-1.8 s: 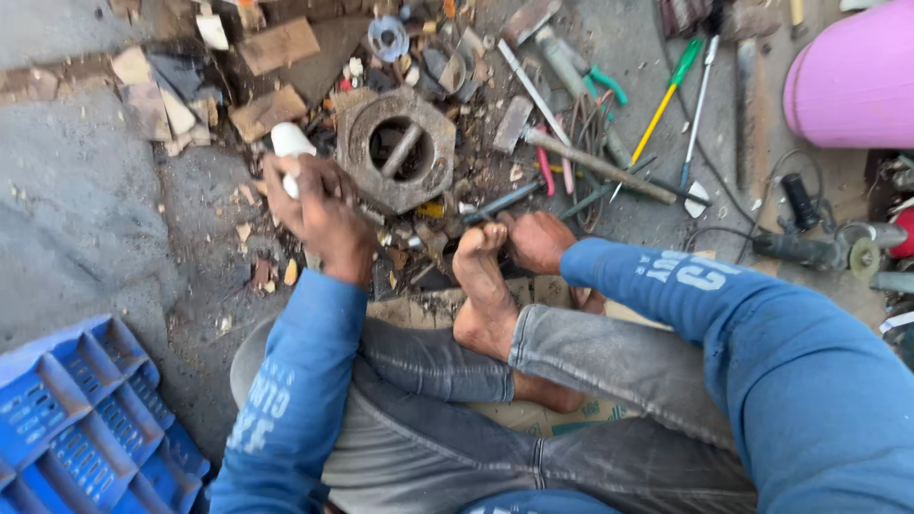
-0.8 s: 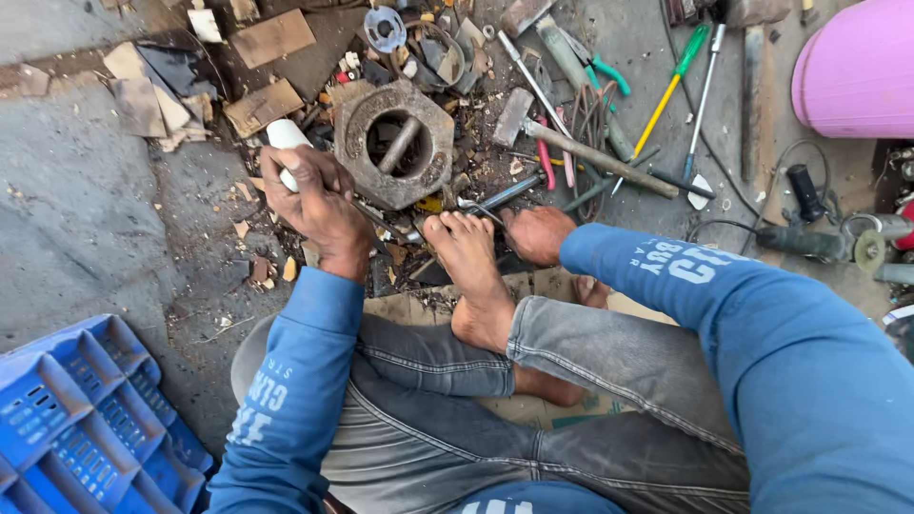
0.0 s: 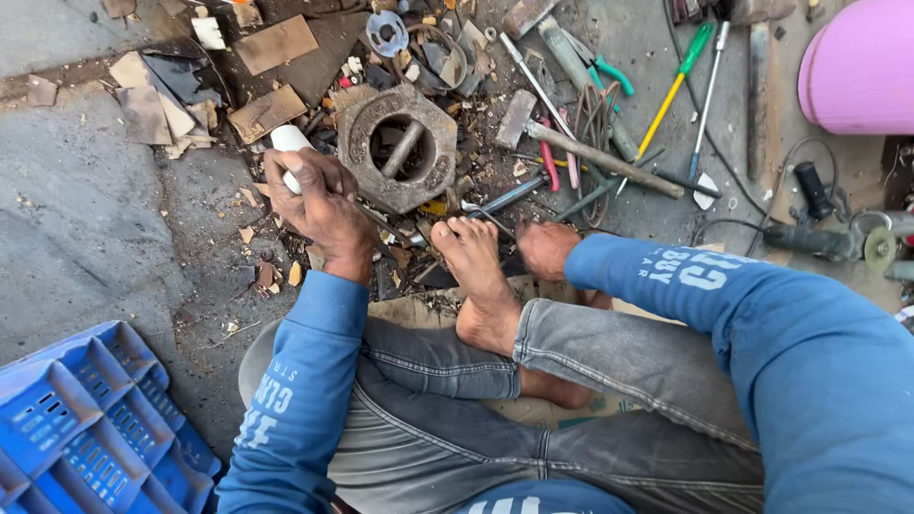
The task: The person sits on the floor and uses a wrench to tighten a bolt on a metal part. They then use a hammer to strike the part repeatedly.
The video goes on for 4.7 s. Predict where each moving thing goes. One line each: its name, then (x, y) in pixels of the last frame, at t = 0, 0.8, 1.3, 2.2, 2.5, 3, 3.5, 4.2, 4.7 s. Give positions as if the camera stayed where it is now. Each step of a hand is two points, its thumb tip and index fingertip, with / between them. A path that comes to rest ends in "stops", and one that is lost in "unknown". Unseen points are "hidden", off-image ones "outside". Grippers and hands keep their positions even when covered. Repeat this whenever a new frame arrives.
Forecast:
silver offset ring wrench: (498, 224) (502, 230) (507, 226) (512, 228) (510, 222) (513, 221) (515, 225) (516, 215) (521, 216)
silver offset ring wrench: (360, 210) (361, 207) (359, 224) (343, 199) (346, 199) (352, 209) (358, 207) (384, 224) (405, 203)
left hand: (294, 157)/(306, 174) (288, 147)/(313, 160) (278, 157)/(306, 169) (286, 127)/(312, 147) (305, 134)/(328, 140) (314, 148)/(338, 163) (310, 144)/(335, 158) (325, 157)/(342, 181) (425, 173)/(411, 200)
right hand: (534, 255)/(531, 237) (527, 259)/(531, 247) (535, 254)/(539, 243) (528, 255)/(531, 235) (514, 231)/(534, 242) (518, 230)/(532, 244) (526, 245)/(534, 240) (531, 237)/(535, 225) (528, 231)/(541, 241)

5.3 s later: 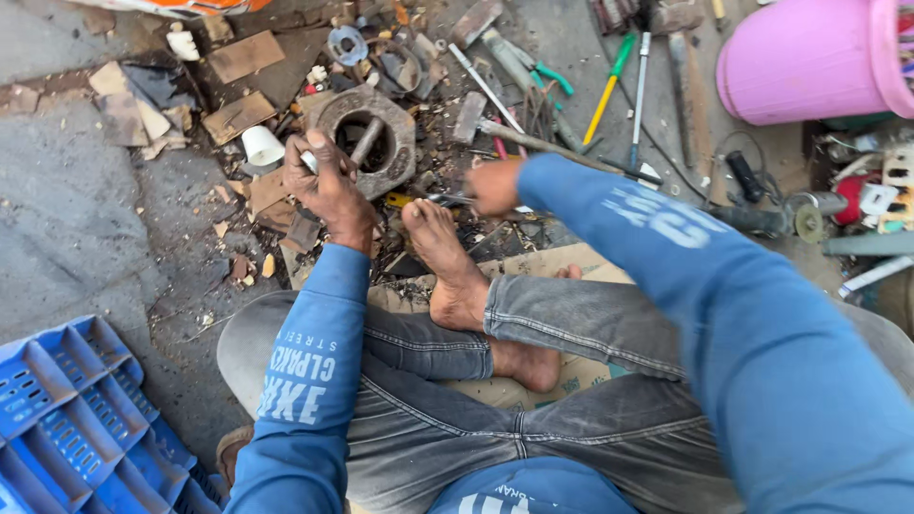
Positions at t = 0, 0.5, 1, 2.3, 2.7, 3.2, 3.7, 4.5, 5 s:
silver offset ring wrench: (468, 200) (436, 195) (451, 167) hidden hidden (546, 120) (439, 153) (450, 157) (446, 143)
silver offset ring wrench: (321, 171) (313, 165) (320, 212) (631, 381) (674, 331) (503, 223) (382, 213) (347, 186) (390, 196)
rusty metal part with bolt: hidden (433, 238) (417, 209) hidden hidden (474, 207) (447, 199) (435, 185) (429, 176)
left hand: (312, 134)/(326, 162) (304, 123)/(324, 149) (263, 153)/(288, 172) (664, 365)/(624, 370) (708, 317)/(666, 321) (537, 197)/(510, 204) (349, 143)/(338, 154) (318, 155)/(296, 166) (342, 189)/(342, 210)
right hand: (480, 211)/(488, 211) (464, 206)/(467, 204) (477, 181)/(495, 182) (521, 109)/(511, 101) (506, 140)/(494, 135) (535, 161)/(530, 158) (430, 215)/(461, 174) (417, 217)/(453, 184) (407, 203)/(442, 174)

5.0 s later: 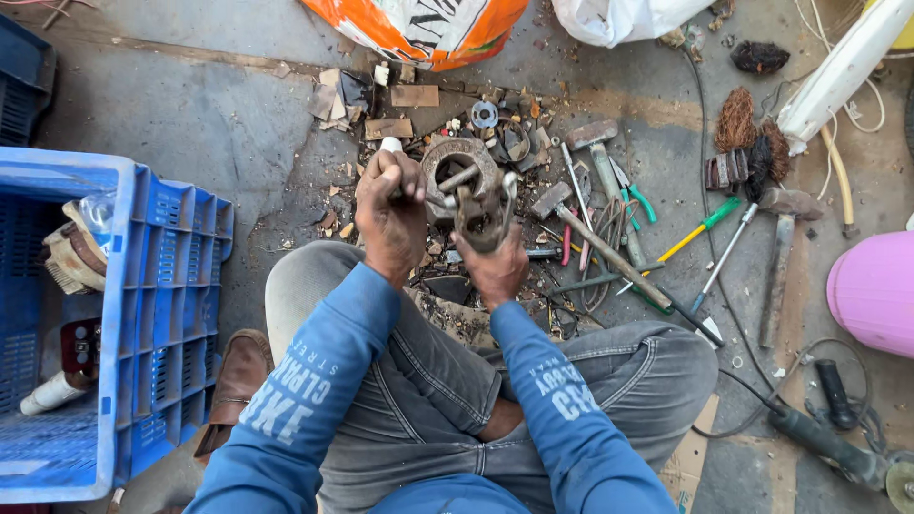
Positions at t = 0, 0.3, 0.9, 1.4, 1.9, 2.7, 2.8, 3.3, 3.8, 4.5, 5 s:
silver offset ring wrench: (508, 207) (498, 181) (481, 186) (525, 202) (515, 201) (509, 206) (506, 206) (521, 212) (511, 207) (504, 212) (509, 186)
silver offset ring wrench: (426, 196) (441, 191) (438, 211) (459, 240) (456, 243) (457, 246) (455, 242) (459, 233) (454, 226) hidden hidden
rusty metal part with bolt: (478, 220) (474, 196) (464, 202) (501, 213) (495, 217) (489, 222) (488, 222) (487, 223) (484, 224) (479, 218) (474, 196)
left hand: (395, 172)/(389, 188) (430, 176)/(425, 202) (443, 246)/(447, 234) (459, 281)/(448, 267) (457, 291)/(446, 272) (463, 283)/(449, 254) (461, 279)/(450, 254) (462, 279)/(449, 244) (456, 247)/(444, 224) (474, 243)/(445, 201) (468, 208)/(443, 183)
right hand: (456, 237)/(496, 231) (452, 212)/(491, 203) (445, 220)/(488, 202) (470, 223)/(511, 220) (470, 233)/(516, 222) (464, 239)/(517, 221) (463, 239)/(517, 220) (489, 237)/(511, 219) (488, 237)/(508, 218) (491, 239)/(503, 219) (496, 219)/(502, 192)

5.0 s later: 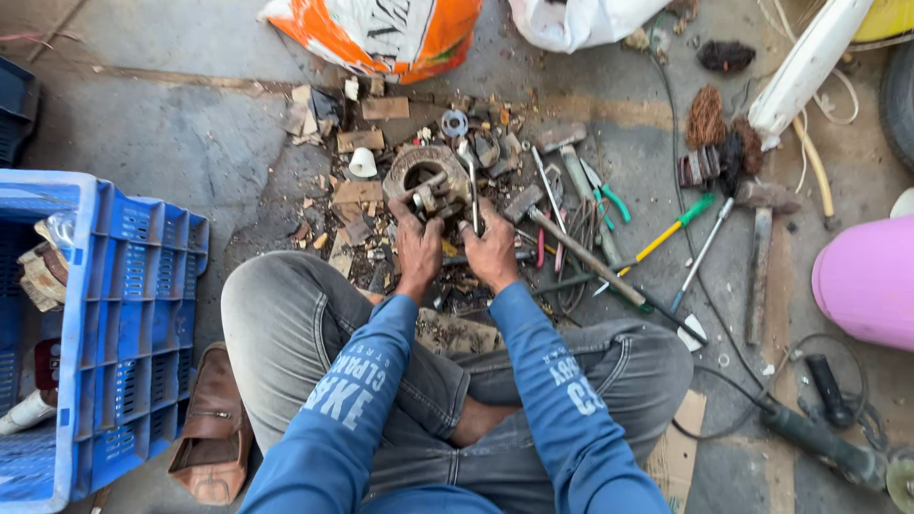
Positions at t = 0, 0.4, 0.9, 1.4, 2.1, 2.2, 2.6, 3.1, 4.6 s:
silver offset ring wrench: (473, 190) (465, 203) (496, 230) (498, 223) (492, 223) (487, 209) (486, 208) (480, 205) (493, 203)
rusty metal part with bolt: (436, 200) (438, 199) (449, 203) (459, 205) (454, 199) (449, 193) (448, 191) (444, 180) (451, 177)
left hand: (434, 214)/(409, 190) (426, 191)/(419, 188) (435, 198)/(424, 193) (444, 195)/(431, 196) (435, 188)/(427, 190) (436, 179)/(425, 183) (434, 174)/(418, 179) (434, 161)/(418, 166) (441, 164)/(424, 167)
right hand: (461, 223)/(466, 197) (459, 232)/(466, 196) (497, 261)/(497, 240) (499, 255)/(506, 240) (493, 248)/(501, 241) (488, 242)/(498, 239) (488, 235)/(496, 234) (477, 237)/(489, 210) (494, 232)/(500, 209)

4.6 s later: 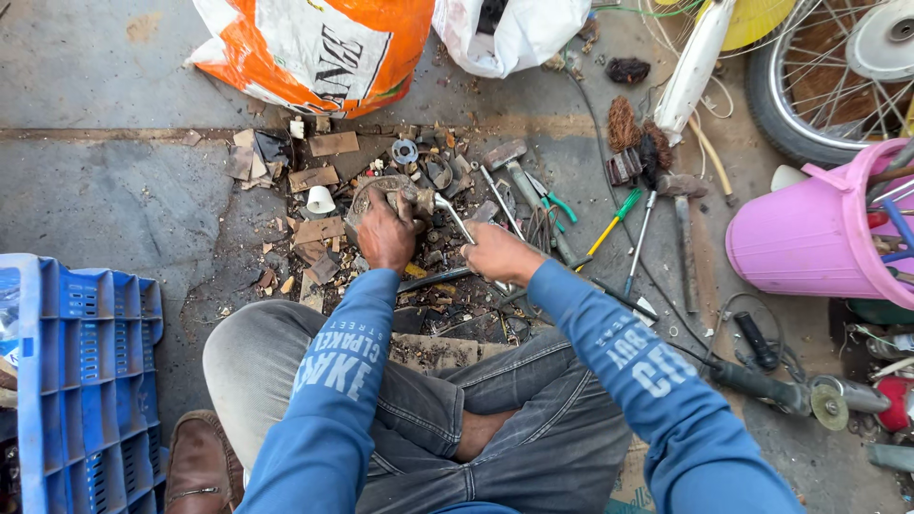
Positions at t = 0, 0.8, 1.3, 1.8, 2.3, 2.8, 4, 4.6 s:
silver offset ring wrench: (458, 223) (453, 228) (442, 217) (474, 197) (468, 231) (489, 231) (441, 229) (438, 213)
rusty metal part with bolt: (414, 204) (413, 208) (401, 204) (397, 202) (422, 218) (425, 223) (405, 205) (402, 206)
left hand: (403, 192)/(386, 197) (398, 197)/(382, 199) (385, 181)/(372, 187) (383, 180)/(364, 180) (411, 201)/(394, 200) (413, 208)/(397, 209) (392, 193)/(376, 196) (382, 182)/(370, 187)
right hand: (464, 250)/(465, 228) (455, 252)/(461, 235) (436, 230)/(441, 196) (473, 233)/(479, 203) (478, 254)/(476, 249) (478, 237)/(480, 246) (446, 257)/(452, 226) (453, 213)/(450, 218)

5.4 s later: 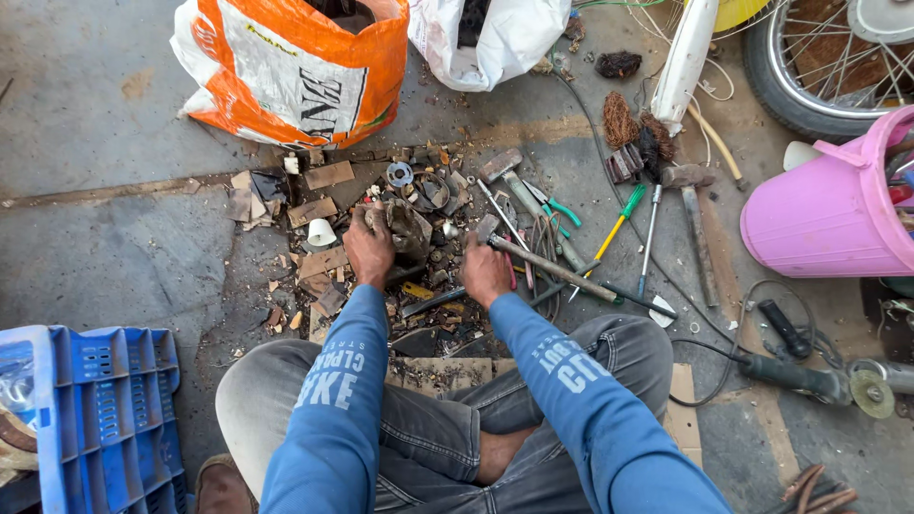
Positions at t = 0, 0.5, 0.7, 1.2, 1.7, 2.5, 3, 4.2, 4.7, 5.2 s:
silver offset ring wrench: (457, 236) (468, 259) (474, 261) (464, 242) (453, 244) (444, 247) (456, 241) (436, 237) (450, 265) (525, 266)
rusty metal part with bolt: (401, 226) (422, 239) (425, 240) (422, 239) (420, 239) (402, 229) (404, 231) (398, 222) (412, 227) (456, 279)
left hand: (382, 199)/(377, 207) (412, 217)/(396, 224) (416, 220)/(399, 227) (413, 218)/(396, 225) (406, 214)/(391, 224) (389, 205)/(375, 216) (388, 207)/(372, 213) (381, 199)/(373, 210) (405, 199)/(391, 194) (463, 247)/(453, 230)
right hand: (466, 248)/(470, 229) (480, 283)/(481, 272) (485, 284)/(488, 277) (482, 271)/(489, 261) (469, 269)/(485, 271) (461, 280)/(457, 245) (454, 271)/(458, 263) (449, 275)/(454, 245) (451, 289)/(456, 312) (565, 255)/(570, 247)

